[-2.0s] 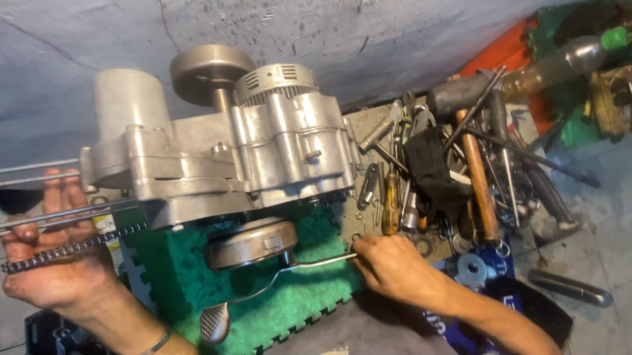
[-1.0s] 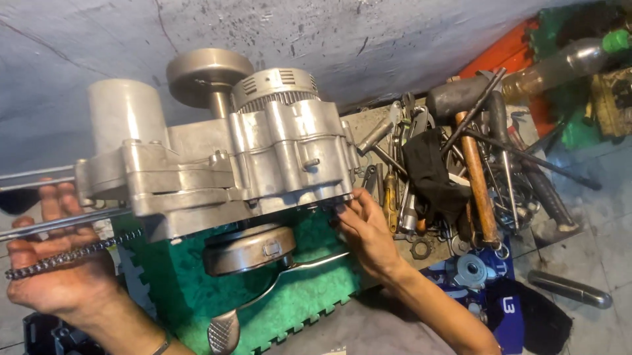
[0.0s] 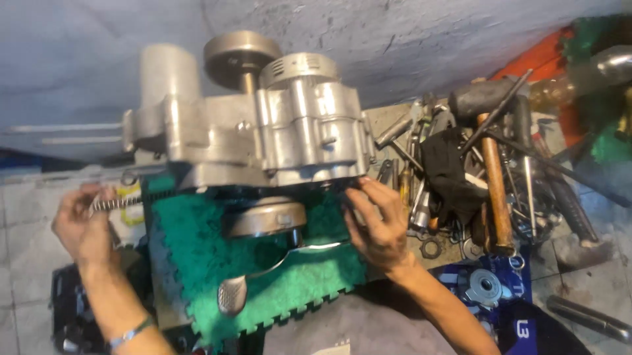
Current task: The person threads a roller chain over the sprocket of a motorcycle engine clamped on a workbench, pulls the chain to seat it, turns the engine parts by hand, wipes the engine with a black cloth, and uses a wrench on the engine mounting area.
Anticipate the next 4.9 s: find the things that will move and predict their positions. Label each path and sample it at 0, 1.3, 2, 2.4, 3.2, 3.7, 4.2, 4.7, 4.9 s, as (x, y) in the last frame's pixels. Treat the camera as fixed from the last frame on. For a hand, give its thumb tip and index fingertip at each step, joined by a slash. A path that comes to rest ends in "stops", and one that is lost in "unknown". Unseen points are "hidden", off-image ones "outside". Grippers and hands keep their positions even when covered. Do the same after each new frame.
metal roller chain: (133, 200) (200, 211) (95, 192) (104, 188) (110, 194) (154, 199) (187, 196) stops
small dark drive sprocket: (346, 191) (343, 193) (359, 187) (354, 185) (348, 186) stops
left hand: (114, 201)/(102, 195) (204, 233)/(207, 184) outside (20, 193)/(15, 179) (47, 205)/(23, 202) (128, 206)/(120, 202) (153, 260)/(164, 259) (232, 265)/(223, 262) (212, 253)/(212, 248)
right hand: (346, 212)/(348, 196) (325, 217)/(334, 203) (361, 202)/(366, 185) (330, 214)/(346, 195) (318, 222)/(326, 222) (360, 214)/(362, 208) (378, 165)/(385, 159) (376, 163)/(381, 159) (378, 169)/(381, 165)

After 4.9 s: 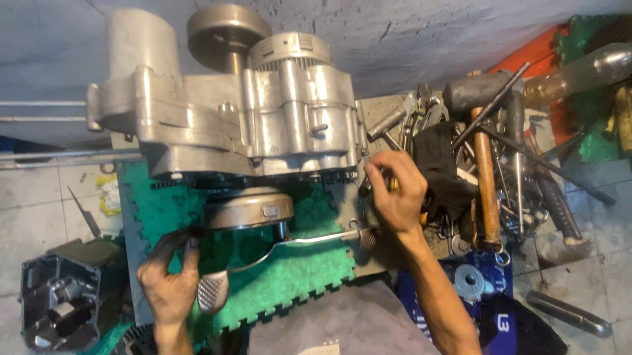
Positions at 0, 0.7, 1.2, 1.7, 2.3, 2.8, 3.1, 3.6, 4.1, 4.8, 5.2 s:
metal roller chain: (166, 184) (166, 184) (166, 184) (176, 188) (158, 189) (156, 197) (164, 202) stops
chrome gear shift pedal: (281, 242) (284, 246) (284, 244) (268, 251) (275, 252) (277, 257) (277, 257) (287, 255) (279, 248) stops
black cloth: (441, 170) (441, 170) (441, 170) (441, 170) (441, 170) (441, 170) (441, 170) (441, 170) (449, 180) (359, 286) (359, 271)
left hand: (195, 245)/(196, 239) (258, 250)/(251, 243) (251, 255)/(243, 247) (174, 206)/(151, 178) (136, 218)/(137, 192) (132, 233)/(132, 211) (181, 281)/(174, 276) (282, 281)/(271, 267) (351, 322)/(334, 313) (374, 281)/(371, 270) (372, 314)/(377, 295)
right hand: (370, 165)/(373, 161) (317, 83)/(325, 83) (327, 79)/(332, 81) (378, 209)/(378, 204) (359, 247)/(355, 238) (380, 226)/(378, 222) (377, 223)/(378, 216) (337, 184)/(346, 163) (447, 203)/(455, 187) (363, 290)/(355, 281) (359, 233)/(365, 230)

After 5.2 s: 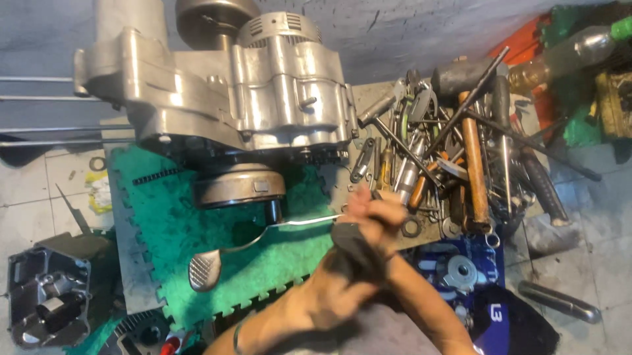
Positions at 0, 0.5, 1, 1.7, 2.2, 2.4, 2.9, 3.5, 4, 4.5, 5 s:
black cloth: (355, 251) (333, 155) (324, 156) (326, 156) (431, 94) (347, 116) (345, 139) (325, 242) (276, 55) (160, 93) (312, 253)
left hand: (367, 282)/(372, 265) (206, 124)/(155, 54) (190, 69)/(189, 76) (197, 84)/(190, 83) (189, 87)/(184, 87) (195, 92)/(184, 73) (184, 88)/(170, 36) (352, 245)/(350, 209) (246, 226)/(175, 160) (145, 133)/(104, 33) (337, 259)/(290, 213)
right hand: (353, 209)/(359, 206) (347, 171)/(336, 160) (328, 144)/(337, 147) (334, 149)/(338, 143) (420, 106)/(425, 81) (381, 103)/(386, 53) (338, 146)/(330, 127) (357, 316)/(327, 263) (198, 3)/(180, 33) (191, 162)/(205, 77) (329, 276)/(331, 246)

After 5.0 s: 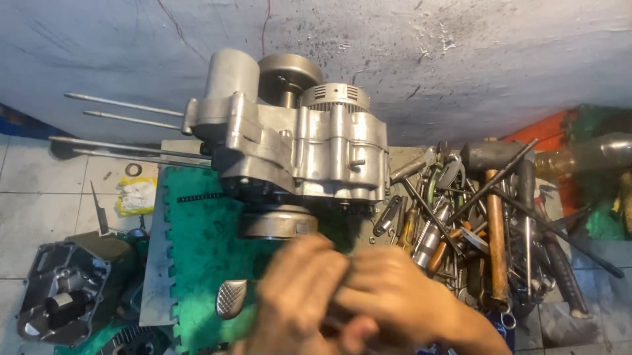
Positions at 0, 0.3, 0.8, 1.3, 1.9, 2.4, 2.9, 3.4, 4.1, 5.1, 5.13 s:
chrome gear shift pedal: (235, 297) (235, 297) (235, 297) (302, 258) (303, 259) (301, 261) (289, 303) (291, 308) (285, 313) (307, 287) (307, 287)
black cloth: (341, 291) (400, 264) (541, 211) (500, 217) stops
left hand: (367, 302)/(327, 250) (398, 300)/(405, 278) (357, 353)/(363, 326) (234, 271)/(233, 269) (246, 270)/(249, 270) (253, 269)/(266, 243) (296, 241)/(302, 232) (252, 292)/(251, 275) (203, 242)/(174, 218) (252, 272)/(254, 249) (252, 272)/(254, 250)
right hand: (349, 314)/(353, 285) (414, 334)/(398, 278) (526, 201)/(528, 208) (449, 280)/(449, 271) (353, 278)/(358, 249) (320, 275)/(313, 257) (301, 298)/(302, 291) (298, 326)/(305, 312) (323, 300)/(294, 289) (371, 297)/(369, 281) (371, 297)/(369, 281)

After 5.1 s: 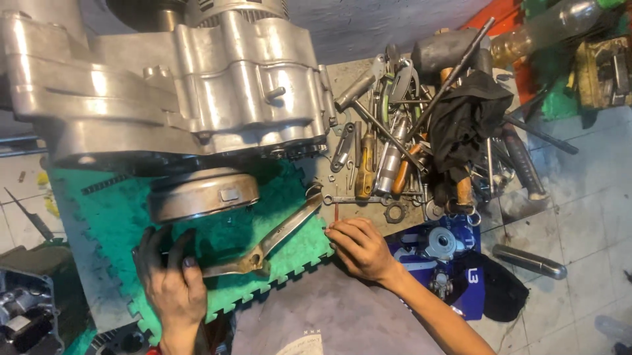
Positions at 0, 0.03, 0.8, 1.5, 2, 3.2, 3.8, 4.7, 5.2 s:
chrome gear shift pedal: (255, 260) (255, 260) (247, 285) (216, 286) (203, 304) outside (456, 316) (411, 291) (411, 291)
left hand: (192, 259)/(189, 233) (192, 259)/(188, 233) (207, 266)/(202, 264) (128, 286)/(104, 278) (145, 227)/(105, 217) (259, 323)/(261, 299) (273, 244)/(271, 238) (322, 253)/(318, 207) (320, 274)/(321, 224)
right hand: (335, 244)/(328, 231) (335, 244)/(329, 230) (297, 248)/(284, 231) (289, 235)/(277, 228) (288, 243)/(268, 232) (369, 246)/(368, 254) (450, 327)/(450, 310) (429, 260)/(426, 264) (396, 269)/(406, 271)

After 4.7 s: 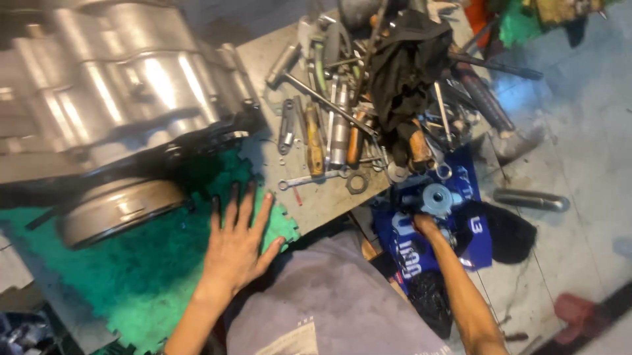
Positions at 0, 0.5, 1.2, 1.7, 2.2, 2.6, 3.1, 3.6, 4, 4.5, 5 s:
metal roller chain: (44, 217) (44, 217) (44, 217) (44, 217) (44, 217) (44, 217) (42, 192) outside outside outside outside
left hand: (281, 240)/(266, 195) (282, 263)/(270, 211) (302, 236)/(292, 209) (285, 242)/(281, 227) (243, 255)/(240, 240) (212, 274)/(199, 274) outside outside outside outside outside
right hand: (422, 227)/(420, 232) (393, 243)/(404, 243) (368, 250)/(369, 241) (363, 239)/(365, 236) (378, 249)/(374, 244) (384, 252)/(381, 246) (286, 232)/(276, 221) (229, 199)/(228, 193) (230, 204)/(226, 197) (212, 204)/(210, 189) (163, 175)/(147, 192)

